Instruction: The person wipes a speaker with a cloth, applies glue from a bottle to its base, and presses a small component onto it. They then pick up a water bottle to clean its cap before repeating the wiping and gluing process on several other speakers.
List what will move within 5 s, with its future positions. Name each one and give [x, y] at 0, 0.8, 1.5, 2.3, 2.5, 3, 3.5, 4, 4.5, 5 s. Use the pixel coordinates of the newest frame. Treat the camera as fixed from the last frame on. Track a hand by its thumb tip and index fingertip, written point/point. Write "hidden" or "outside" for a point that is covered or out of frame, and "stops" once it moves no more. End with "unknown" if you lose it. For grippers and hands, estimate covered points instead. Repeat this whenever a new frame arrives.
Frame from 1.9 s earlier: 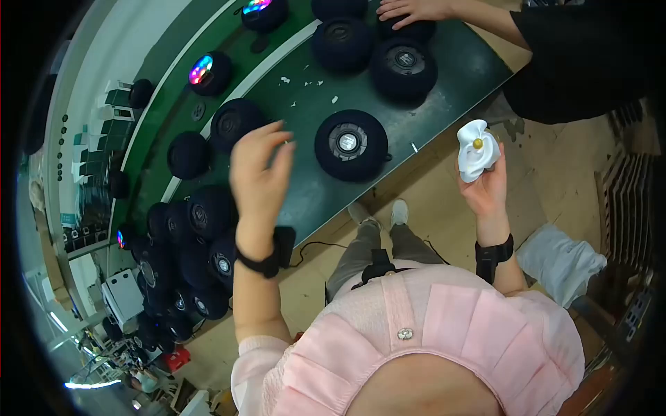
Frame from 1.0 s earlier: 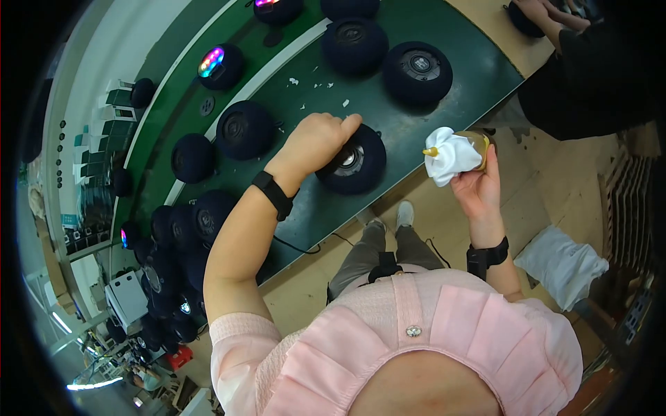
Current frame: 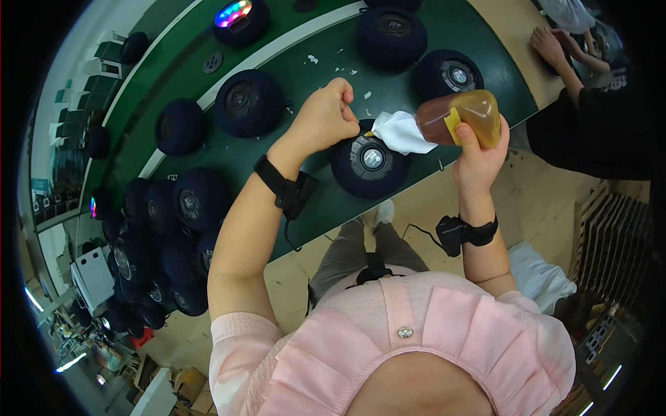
glue bottle with white cloth around nozzle: [442, 122] [438, 134] [450, 127] [436, 136] stops
round navy speaker with silver emblem: [370, 160] [371, 156] [368, 134] stops
round navy speaker with colored lights: [241, 21] [241, 21] [241, 21] [241, 21] [241, 21] outside outside [272, 42] [271, 201] [257, 232]
left hand: [350, 124]/[345, 104] [350, 126]/[345, 105] [337, 129]/[323, 111] [282, 108]/[262, 97] [265, 29]/[266, 38] [276, 6]/[278, 19] outside/[273, 4] [242, 93]/[219, 92] [261, 237]/[233, 232] [275, 233]/[236, 222]
right hand: [462, 123]/[486, 106] [470, 129]/[454, 122] [445, 127]/[414, 135] [394, 201]/[376, 202] [392, 182]/[372, 181] [453, 198]/[437, 187] outside outside outside unknown

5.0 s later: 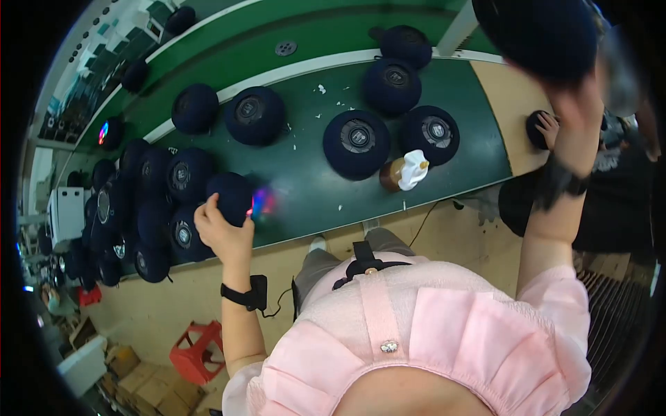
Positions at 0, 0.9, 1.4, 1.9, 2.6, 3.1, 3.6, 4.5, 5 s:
round navy speaker with colored lights: [537, 33] [289, 167] [298, 182] stops
clear water bottle with green label: hidden hidden hidden hidden [609, 115] [609, 115] [609, 115] [621, 136] [612, 220]
left hand: [244, 217]/[215, 195] [254, 244]/[249, 229] [403, 309]/[406, 300] [508, 320]/[507, 314] [590, 273]/[587, 269] [610, 227]/[608, 226] [611, 187]/[609, 187] [614, 167]/[611, 165] [619, 226]/[616, 223]
right hand: [588, 37]/[543, 16] [319, 172]/[303, 177] [472, 317]/[461, 309] [542, 338]/[539, 339] [574, 326]/[572, 326] [624, 224]/[623, 223] [626, 157]/[625, 154] [626, 137]/[627, 133] [626, 218]/[626, 216]

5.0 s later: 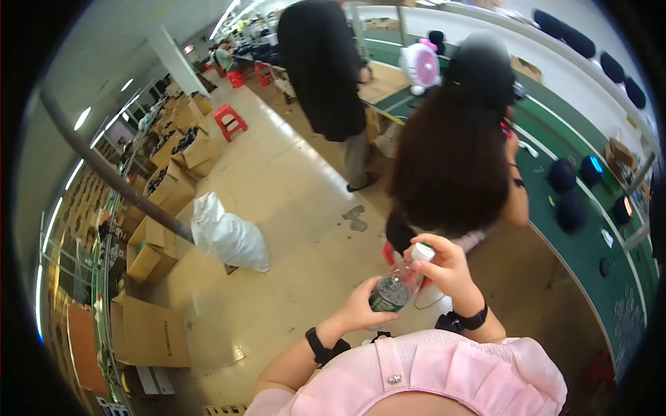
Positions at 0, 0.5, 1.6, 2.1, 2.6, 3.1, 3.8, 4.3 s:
clear water bottle with green label: [400, 282] [260, 207] [252, 87] [264, 76] [273, 69] [283, 59] [289, 63] [284, 56]
crumpled white cloth: hidden hidden hidden hidden outside [284, 25] [289, 51] [288, 48]
left hand: [397, 320]/[392, 282] [253, 206]/[244, 195] [247, 81]/[248, 79] [262, 69]/[263, 67] [270, 61]/[272, 60] [273, 51]/[281, 52] [278, 56]/[283, 51] [275, 50]/[280, 44]
right hand: [415, 265]/[414, 242] [293, 158]/[293, 160] [312, 7]/[312, 9] outside outside [280, 26]/[285, 24] [289, 50]/[291, 51] [289, 47]/[290, 47]

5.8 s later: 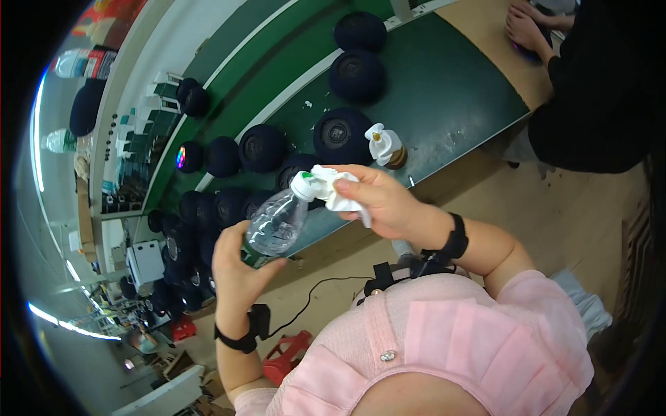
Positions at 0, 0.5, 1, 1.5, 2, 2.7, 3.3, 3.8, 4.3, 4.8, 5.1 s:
clear water bottle with green label: [277, 222] [323, 207] [331, 168] [335, 164] [335, 165] [337, 166] [306, 227] [271, 274] [283, 274] [270, 279] [351, 323]
crumpled white cloth: [337, 190] [336, 97] [342, 126] [343, 125] [340, 123] [337, 120] [344, 124] hidden outside hidden hidden
left hand: [278, 263]/[252, 229] [364, 220]/[340, 197] [366, 195]/[347, 173] [369, 191]/[349, 171] [370, 187]/[348, 173] [370, 193]/[349, 171] [360, 239]/[332, 215] [329, 272]/[290, 252] [339, 275]/[300, 259] [338, 276]/[307, 242] [385, 311]/[381, 260]
right hand: [336, 182]/[315, 172] [342, 101]/[324, 96] [352, 123]/[341, 131] [354, 123]/[342, 130] [349, 124]/[338, 131] [347, 118]/[337, 124] [356, 121]/[343, 129] unknown

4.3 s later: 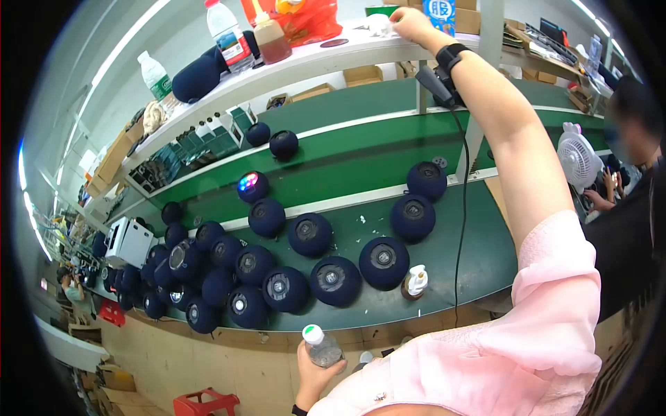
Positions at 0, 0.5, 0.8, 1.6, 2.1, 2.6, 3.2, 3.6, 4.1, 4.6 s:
clear water bottle with green label: [322, 346] [325, 347] [389, 391] hidden hidden hidden [645, 181] [635, 167] [645, 176] [645, 176]
left hand: [344, 364]/[314, 340] [353, 364]/[335, 330] [384, 398]/[396, 360] [515, 379]/[510, 377] [570, 306]/[567, 307] [588, 286]/[586, 288] [604, 305]/[602, 307] [624, 321]/[622, 323] unknown
right hand: [393, 23]/[390, 20] [500, 74]/[493, 117] [428, 407]/[466, 357] unknown

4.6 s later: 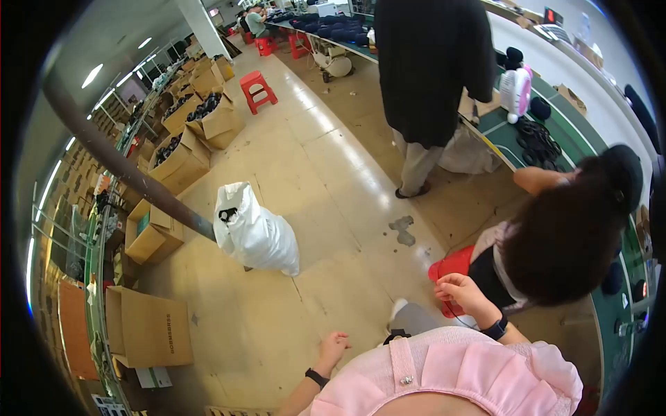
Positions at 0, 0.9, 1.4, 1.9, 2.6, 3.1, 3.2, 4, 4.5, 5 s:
glue bottle with white cloth around nozzle: [373, 41] [373, 41] [373, 41] [373, 41] [373, 41] [373, 41] [373, 41] [373, 41] [374, 41] [389, 42]
round navy speaker with silver emblem: [402, 44] [402, 44] [402, 44] [402, 44] [402, 44] [404, 45] [406, 46] [418, 54] stops
round navy speaker with silver emblem: [421, 44] [421, 44] [421, 44] [421, 44] [423, 45] [425, 49] [427, 51] [431, 57] stops
left hand: [344, 341]/[347, 336] [231, 106]/[230, 107] [301, 40]/[303, 39] [345, 24]/[348, 24] [389, 32]/[396, 34] [395, 38]/[407, 39] [396, 40]/[409, 40] [395, 24]/[400, 27] [376, 14]/[380, 16] [398, 23]/[398, 27]
right hand: [442, 285]/[438, 284] [321, 63]/[318, 67] [371, 47]/[363, 50] [379, 50]/[372, 56] [428, 37]/[435, 45] [432, 42]/[432, 45] [432, 45]/[434, 49] [385, 48]/[374, 55] [380, 50]/[378, 48] [396, 51]/[393, 49]

